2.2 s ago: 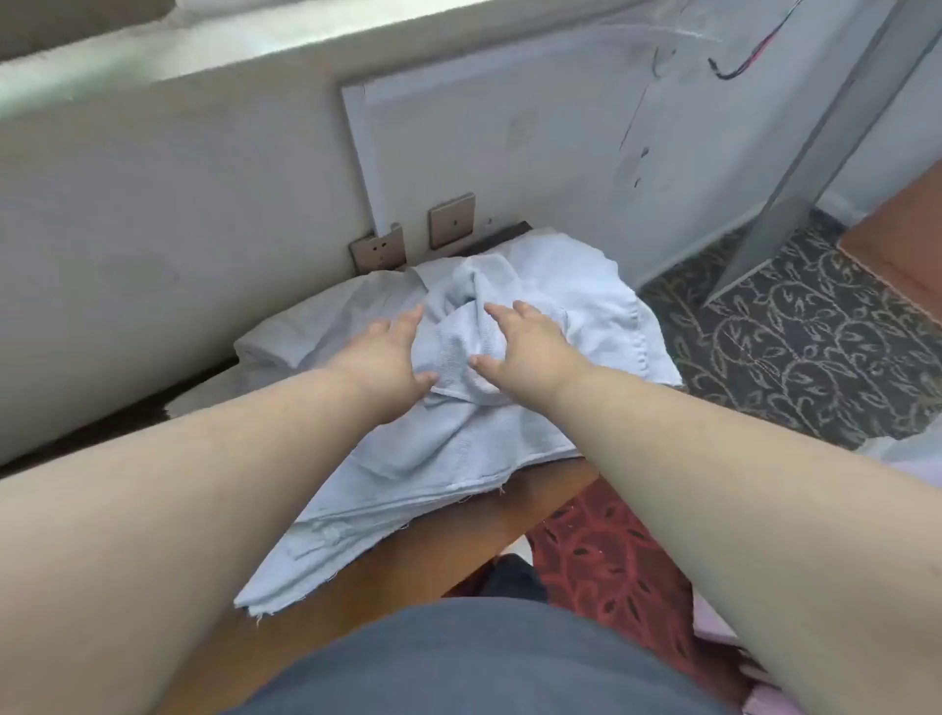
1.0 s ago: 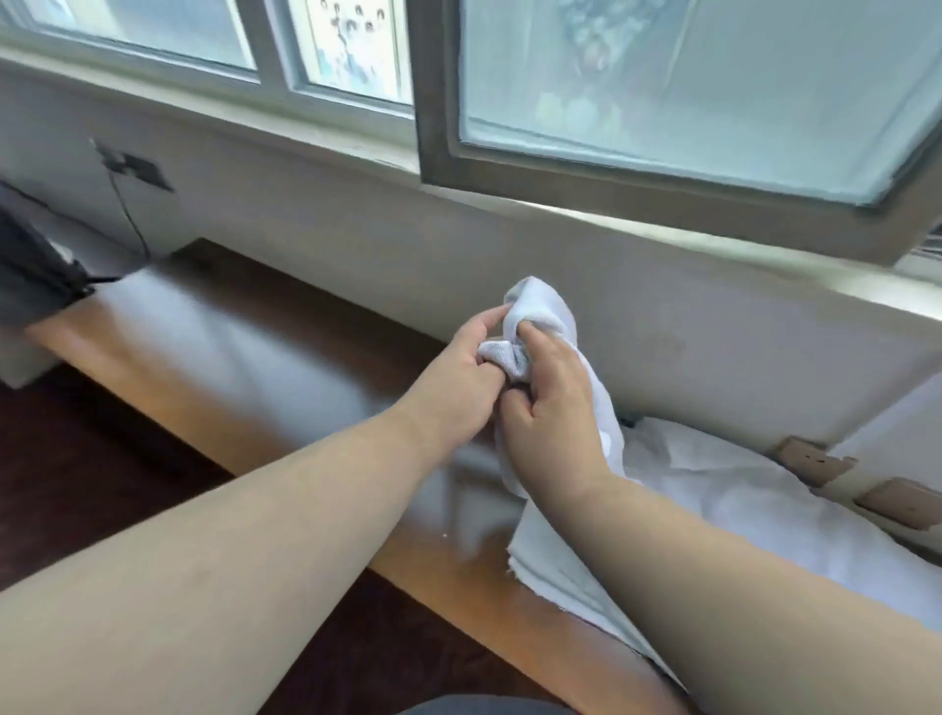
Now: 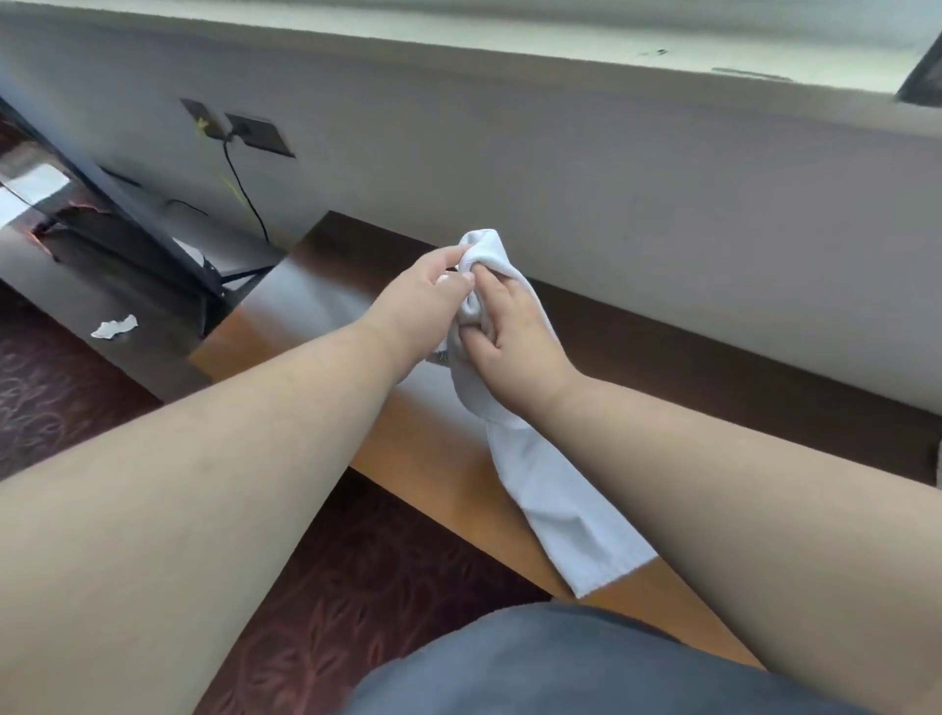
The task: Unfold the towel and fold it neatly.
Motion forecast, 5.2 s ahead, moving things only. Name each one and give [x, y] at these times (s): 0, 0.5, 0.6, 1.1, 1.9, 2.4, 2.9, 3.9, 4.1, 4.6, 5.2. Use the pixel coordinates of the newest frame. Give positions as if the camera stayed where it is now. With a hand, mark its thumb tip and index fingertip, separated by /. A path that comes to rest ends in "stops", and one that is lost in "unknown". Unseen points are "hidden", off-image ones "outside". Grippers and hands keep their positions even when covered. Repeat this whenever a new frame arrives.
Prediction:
white towel: [512, 427] [473, 351] [481, 357] [514, 412] [541, 439] [584, 384] [613, 435] [507, 368] [479, 334] [434, 314] [465, 312]
left hand: [468, 276]/[490, 251] [409, 298]/[425, 290] [392, 306]/[409, 298] [529, 380]/[557, 380] [625, 427]/[621, 425] [698, 298]/[690, 301] [685, 408]/[729, 393] [407, 343]/[417, 346] [399, 303]/[410, 307] [337, 242]/[386, 259] [380, 322]/[390, 323]
right hand: [471, 322]/[457, 283] [416, 336]/[426, 297] [420, 347]/[426, 322] [581, 484]/[633, 479] [604, 466]/[645, 452] [605, 487]/[617, 480] [674, 540]/[683, 551] [435, 373]/[440, 361] [437, 320]/[433, 318] [448, 283]/[457, 280] [435, 312]/[441, 296]

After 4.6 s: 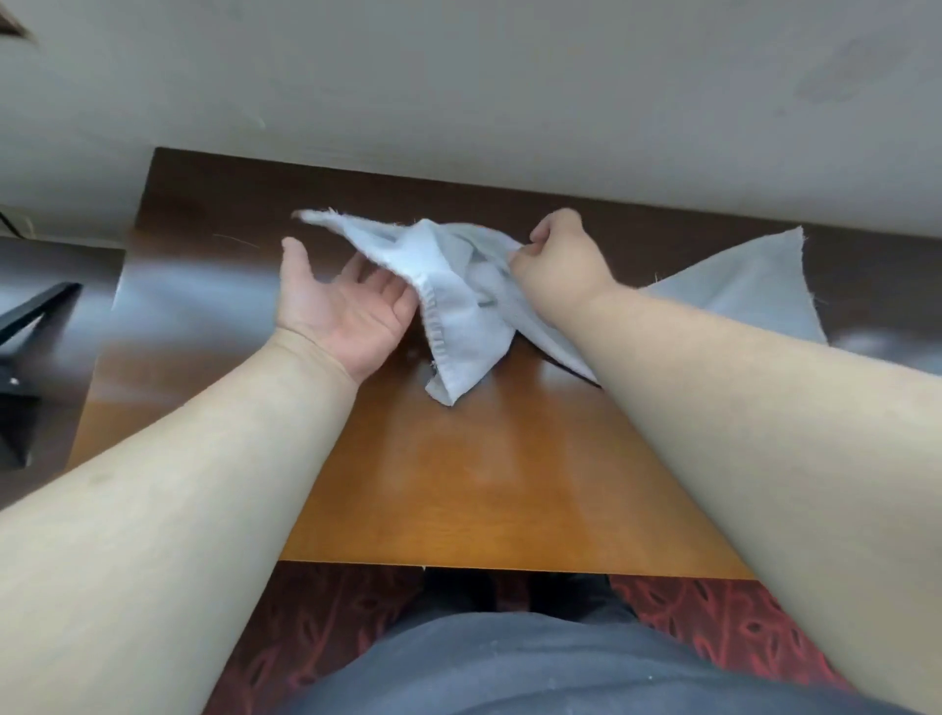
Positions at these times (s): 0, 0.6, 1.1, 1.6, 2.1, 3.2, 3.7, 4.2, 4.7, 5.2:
white towel: [537, 310] [563, 287] [480, 311] [533, 318] [545, 329] [563, 316] [597, 318] [619, 329] [655, 303] [675, 311]
left hand: [297, 228]/[394, 233] [444, 349]/[449, 341] [340, 389]/[331, 376] [360, 356]/[356, 352] [464, 365]/[453, 367] [538, 359]/[569, 331] [671, 448]/[672, 426] [736, 463]/[721, 450] [844, 356]/[830, 338] [901, 307]/[855, 277]
right hand: [522, 248]/[535, 239] [483, 292]/[466, 261] [488, 247]/[470, 218] [575, 318]/[572, 279] [562, 331]/[565, 302] [650, 351]/[670, 306] [756, 367]/[752, 334] [848, 357]/[829, 325] [853, 441]/[860, 460] [872, 478]/[890, 504]

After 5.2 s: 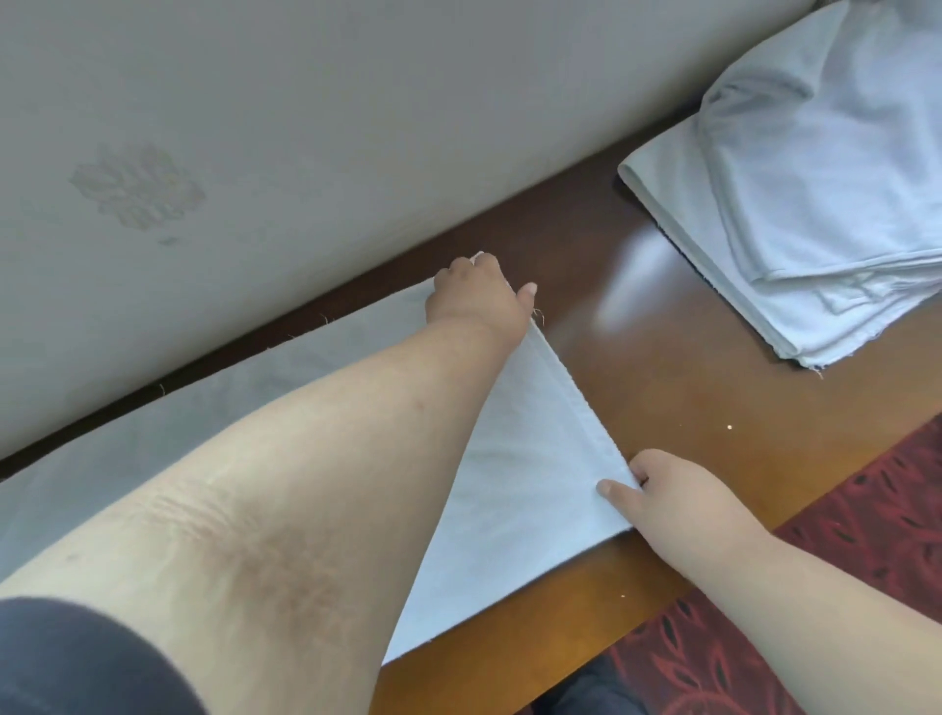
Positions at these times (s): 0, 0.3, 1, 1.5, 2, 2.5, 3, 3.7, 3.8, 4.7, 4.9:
white towel: [280, 457] [295, 442] [162, 567] [37, 656] [119, 592] [86, 604] [154, 579] [193, 586] [206, 580] stops
left hand: [529, 281]/[485, 270] [523, 276]/[506, 254] unknown
right hand: [603, 476]/[635, 494] [621, 455]/[652, 469] outside/[334, 713] outside outside outside [165, 544]/[151, 490] [189, 603]/[175, 546] [207, 595]/[193, 517] [146, 524]/[170, 438] [190, 553]/[202, 467]

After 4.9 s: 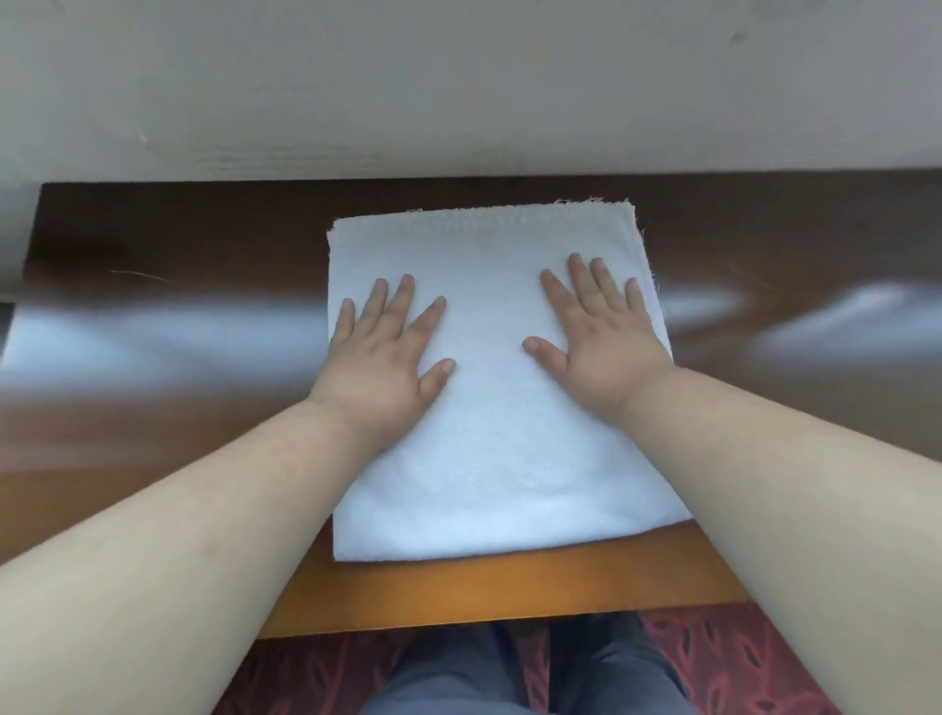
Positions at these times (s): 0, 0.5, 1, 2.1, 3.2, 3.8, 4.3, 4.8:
white towel: [497, 372] [497, 372] [497, 372] [555, 408] [535, 362] [535, 362] [531, 362] [527, 359]
left hand: [445, 357]/[433, 297] [468, 521]/[463, 445] [449, 584]/[433, 519] [341, 432]/[353, 447] [513, 384]/[513, 325] [522, 368]/[500, 303] [399, 327]/[351, 300] [368, 349]/[354, 362]
right hand: [532, 336]/[550, 271] [602, 491]/[621, 412] [629, 573]/[640, 477] [816, 414]/[818, 414] [583, 375]/[570, 333] [554, 356]/[567, 294] [650, 313]/[678, 283] [657, 314]/[663, 320]

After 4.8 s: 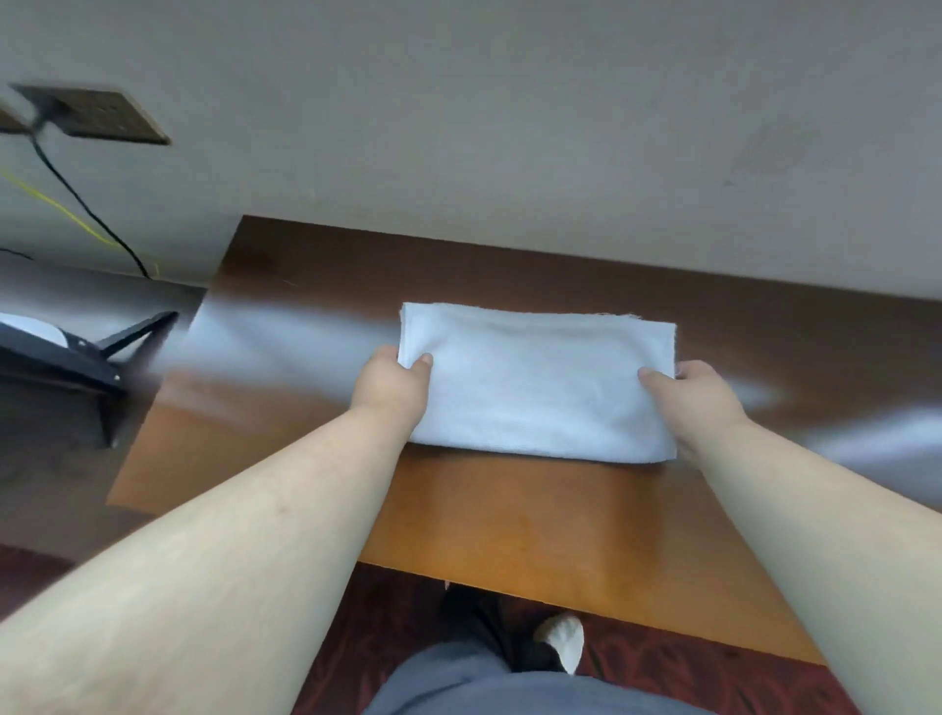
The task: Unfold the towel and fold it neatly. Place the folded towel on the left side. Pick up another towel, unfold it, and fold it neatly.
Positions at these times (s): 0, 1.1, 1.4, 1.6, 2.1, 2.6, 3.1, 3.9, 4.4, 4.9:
white towel: [536, 383] [330, 274] stops
left hand: [420, 352]/[408, 361] [239, 271]/[234, 234] [277, 247]/[282, 208] [312, 208]/[333, 174] [898, 178]/outside unknown
right hand: [643, 366]/[654, 375] [430, 292]/[448, 250] [400, 262]/[423, 228] [428, 212]/[460, 179] outside unknown

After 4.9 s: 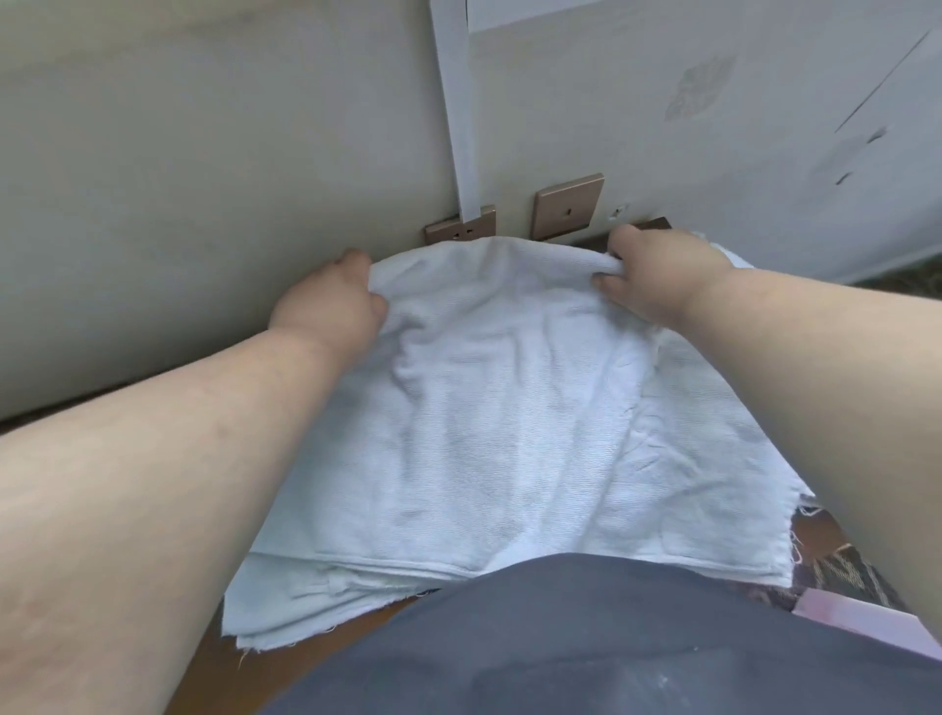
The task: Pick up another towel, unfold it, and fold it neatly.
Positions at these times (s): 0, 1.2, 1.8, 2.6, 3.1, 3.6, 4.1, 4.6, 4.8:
white towel: [493, 405] hidden hidden outside outside outside outside outside outside
left hand: [373, 292]/[358, 280] outside unknown

